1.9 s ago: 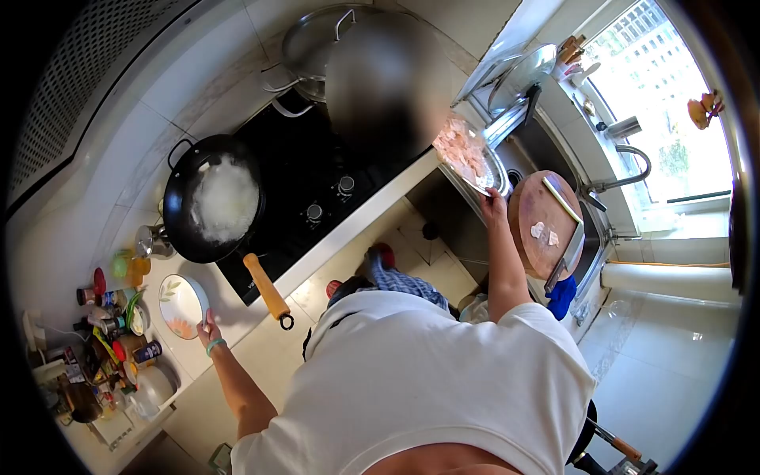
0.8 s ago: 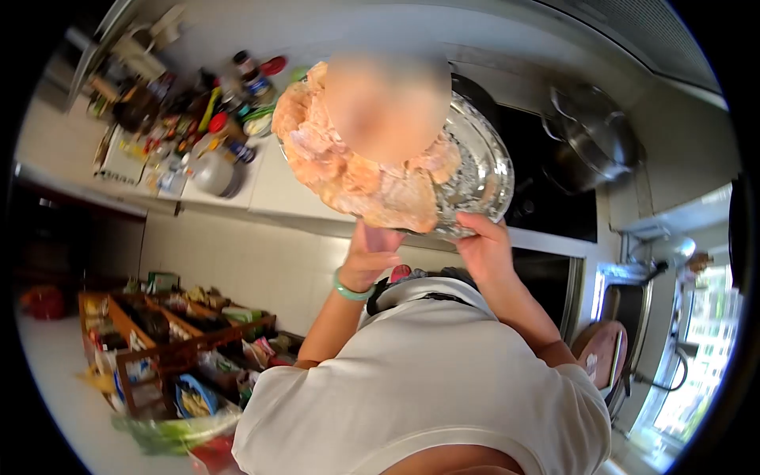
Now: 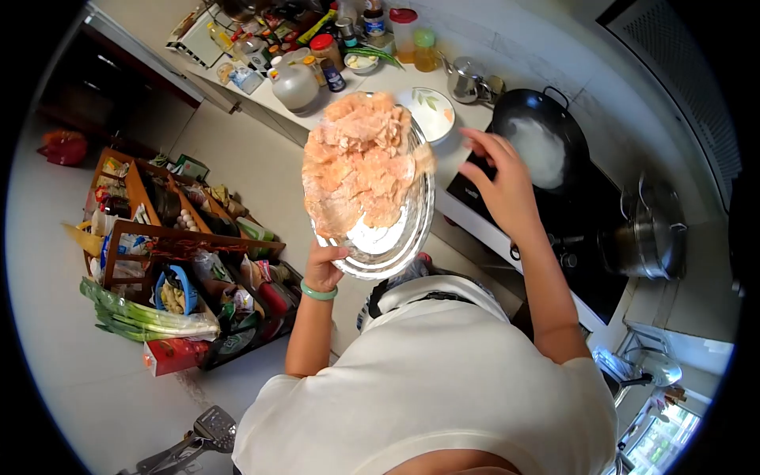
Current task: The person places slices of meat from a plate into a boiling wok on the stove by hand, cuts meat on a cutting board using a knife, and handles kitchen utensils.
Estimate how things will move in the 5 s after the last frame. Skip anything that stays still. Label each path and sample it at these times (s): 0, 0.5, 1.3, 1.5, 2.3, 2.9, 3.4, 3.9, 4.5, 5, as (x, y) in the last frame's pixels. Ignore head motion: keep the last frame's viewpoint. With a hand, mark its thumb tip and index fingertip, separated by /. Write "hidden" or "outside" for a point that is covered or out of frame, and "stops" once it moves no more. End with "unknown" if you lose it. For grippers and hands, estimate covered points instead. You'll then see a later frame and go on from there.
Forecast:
oval steel platter of sliced meat: (369, 185) (411, 237) (418, 226) (422, 225) (413, 218) stops
thin meat slice: hidden hidden hidden hidden hidden (450, 161) (541, 151) hidden hidden hidden
thin meat slice: hidden hidden hidden hidden hidden hidden hidden hidden (450, 168) (498, 148)
left hand: (341, 249)/(342, 210) (354, 288)/(370, 244) (356, 264)/(374, 227) (359, 260)/(380, 223) (354, 253)/(369, 217) (359, 245)/(378, 210) stops
right hand: (465, 167)/(470, 131) (443, 202)/(444, 180) (462, 178)/(456, 171) (462, 175)/(458, 170) (536, 137)/(535, 133) (455, 164)/(453, 156) (550, 154)/(552, 150) (474, 158)/(469, 147) (457, 168)/(456, 163) (511, 148)/(509, 142)

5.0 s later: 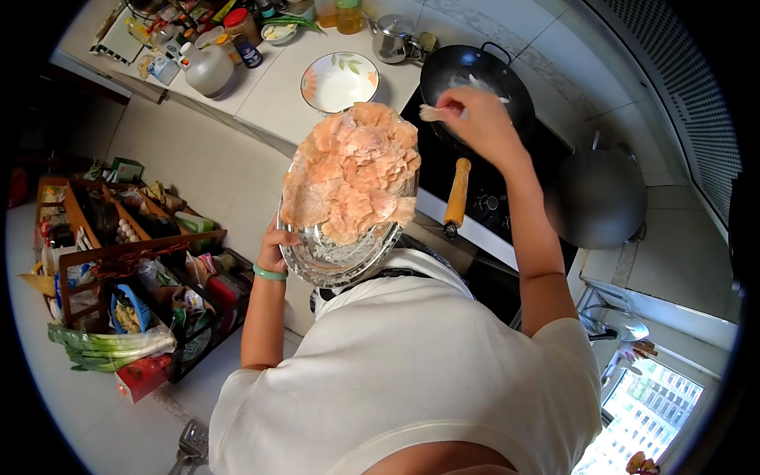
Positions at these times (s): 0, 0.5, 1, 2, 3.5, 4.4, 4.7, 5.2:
thin meat slice: (432, 113) (463, 125) hidden hidden hidden hidden hidden hidden
right hand: (447, 111)/(445, 105) (460, 103)/(456, 96) (382, 131)/(367, 113) (380, 146)/(374, 135) (388, 120)/(383, 107) (455, 90)/(454, 88) (463, 102)/(464, 97) (381, 138)/(382, 126)

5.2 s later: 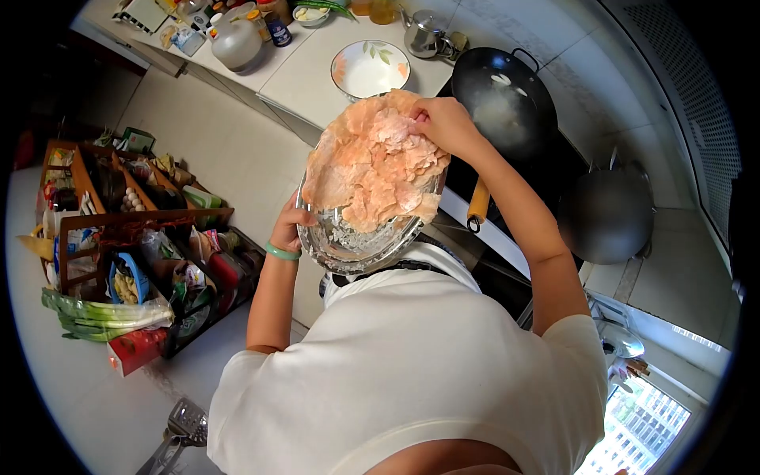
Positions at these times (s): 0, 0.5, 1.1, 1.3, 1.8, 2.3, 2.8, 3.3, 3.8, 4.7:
thin meat slice: (414, 122) (423, 104) (524, 117) (516, 136) (513, 135) (513, 135) (513, 135) hidden hidden hidden
thin meat slice: hidden hidden hidden hidden hidden hidden (400, 127) (453, 92) (492, 82) hidden
right hand: (413, 126)/(415, 114) (423, 111)/(415, 94) (525, 101)/(520, 95) (529, 115)/(525, 113) (416, 123)/(411, 106) (395, 124)/(391, 107) (406, 122)/(401, 114) (455, 80)/(452, 77) (492, 79)/(492, 74) (400, 133)/(400, 115)

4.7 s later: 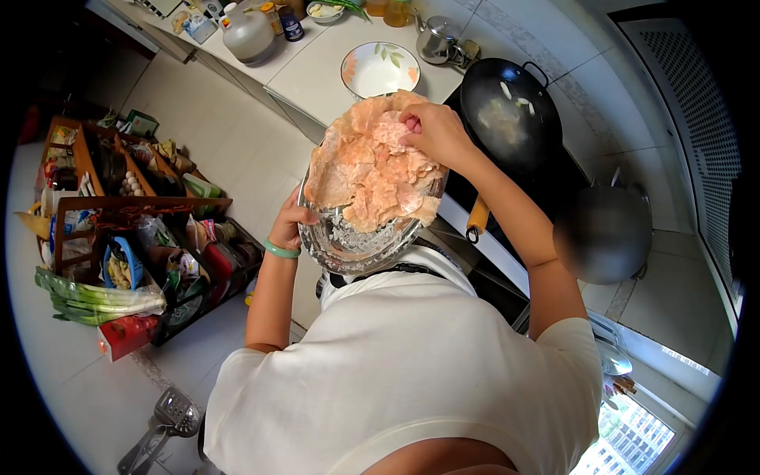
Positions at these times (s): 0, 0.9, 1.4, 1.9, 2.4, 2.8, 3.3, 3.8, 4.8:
thin meat slice: (399, 133) (479, 104) (500, 143) hidden hidden hidden hidden hidden hidden
thin meat slice: hidden hidden hidden hidden hidden (385, 141) (454, 103) (536, 139) hidden
right hand: (406, 137)/(407, 119) (487, 96)/(488, 88) (507, 123)/(508, 118) (411, 130)/(407, 122) (394, 138)/(395, 127) (384, 136)/(387, 126) (465, 84)/(462, 83) (545, 127)/(548, 126) (405, 126)/(401, 120)

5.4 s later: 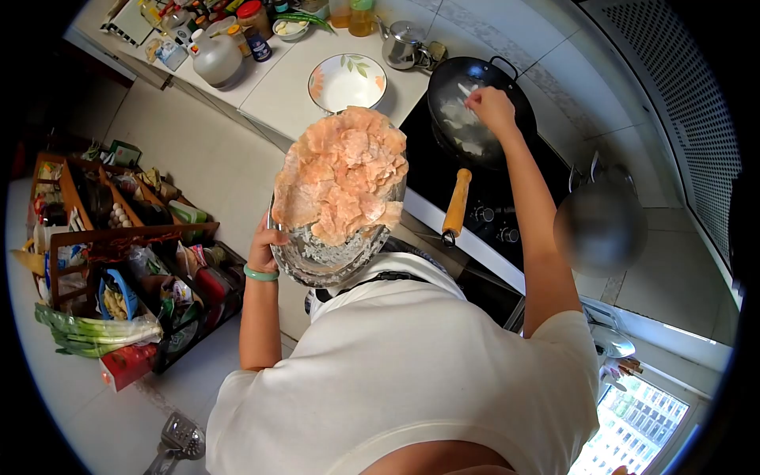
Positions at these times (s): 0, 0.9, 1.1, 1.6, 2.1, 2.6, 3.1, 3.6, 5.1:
thin meat slice: hidden (364, 131) (368, 128) (498, 128) hidden hidden hidden hidden hidden
thin meat slice: hidden hidden hidden hidden hidden (374, 141) (490, 117) hidden hidden
right hand: (466, 98)/(469, 98) (365, 131)/(366, 124) (376, 124)/(373, 116) (502, 124)/(506, 121) (397, 144)/(396, 129) (376, 137)/(376, 132) (490, 115)/(489, 112) (451, 117)/(450, 106) (377, 112)/(378, 111)

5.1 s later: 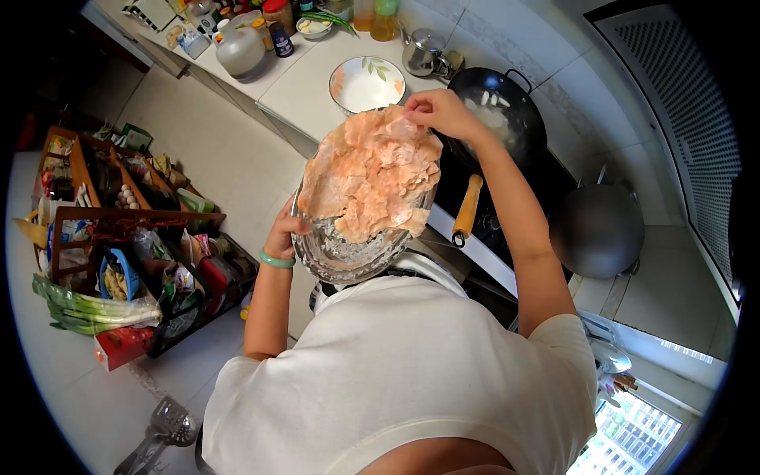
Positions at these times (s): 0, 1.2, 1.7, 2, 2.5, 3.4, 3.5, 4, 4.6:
thin meat slice: hidden (385, 147) (405, 124) (468, 119) (516, 147) hidden hidden hidden hidden
thin meat slice: hidden hidden hidden hidden hidden (406, 157) (404, 148) (500, 136) hidden
right hand: (409, 114)/(409, 114) (391, 148)/(389, 134) (405, 113)/(404, 118) (470, 105)/(467, 106) (521, 137)/(522, 137) (407, 153)/(410, 146) (409, 144)/(411, 139) (501, 131)/(503, 129) (429, 152)/(429, 139)

